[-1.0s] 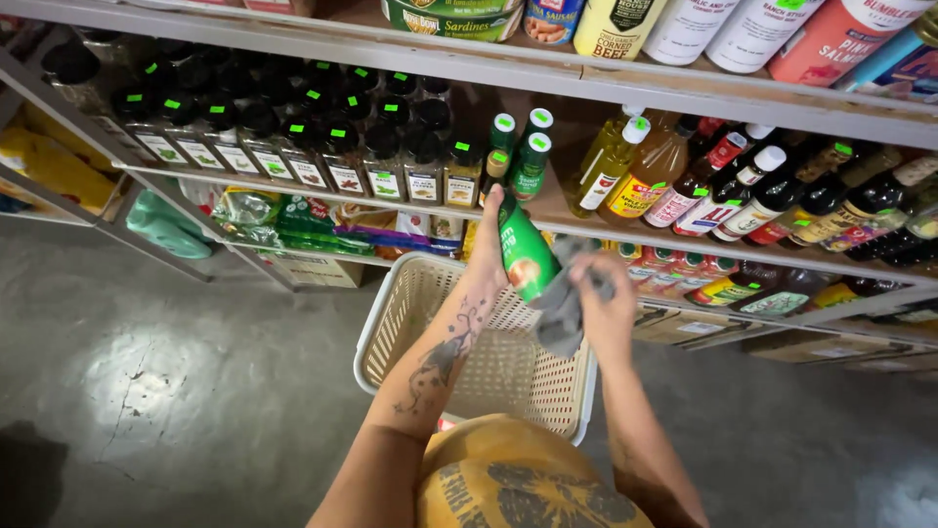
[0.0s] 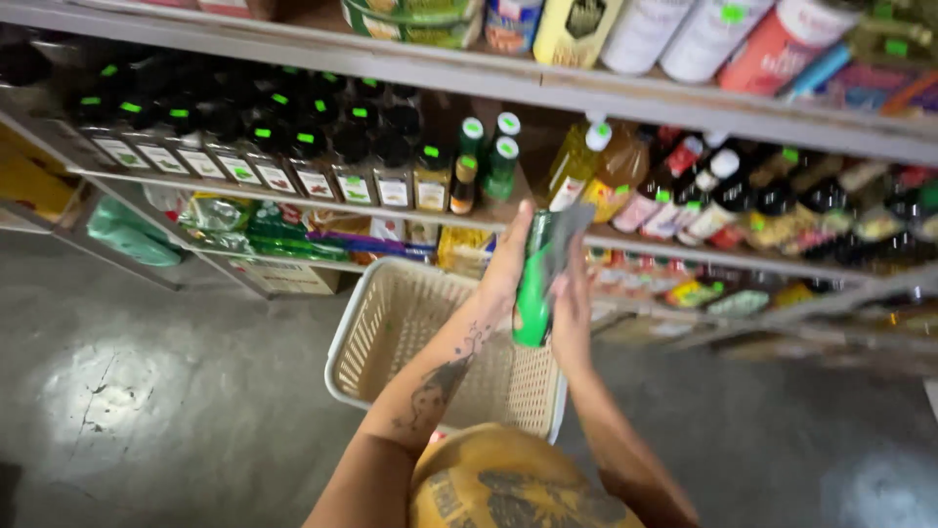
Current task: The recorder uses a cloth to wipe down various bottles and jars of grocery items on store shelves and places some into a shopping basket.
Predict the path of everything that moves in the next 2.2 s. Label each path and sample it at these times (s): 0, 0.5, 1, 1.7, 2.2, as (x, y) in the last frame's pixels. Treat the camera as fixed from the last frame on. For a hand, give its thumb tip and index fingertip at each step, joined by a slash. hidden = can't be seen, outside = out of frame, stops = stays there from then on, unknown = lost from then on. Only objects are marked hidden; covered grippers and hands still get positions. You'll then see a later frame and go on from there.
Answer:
green bottle with white cap: (536, 282) (566, 273) (550, 267) (551, 245) (558, 218)
gray cloth: (564, 246) (577, 329) (576, 254) (549, 295) (567, 298)
left hand: (531, 210)/(550, 224) (569, 227)/(559, 201) (590, 270)/(581, 234) (564, 213)/(539, 192) (550, 195)/(526, 188)
right hand: (556, 280)/(568, 241) (582, 287)/(596, 256) (568, 252)/(577, 216) (541, 287)/(571, 231) (550, 273)/(575, 233)

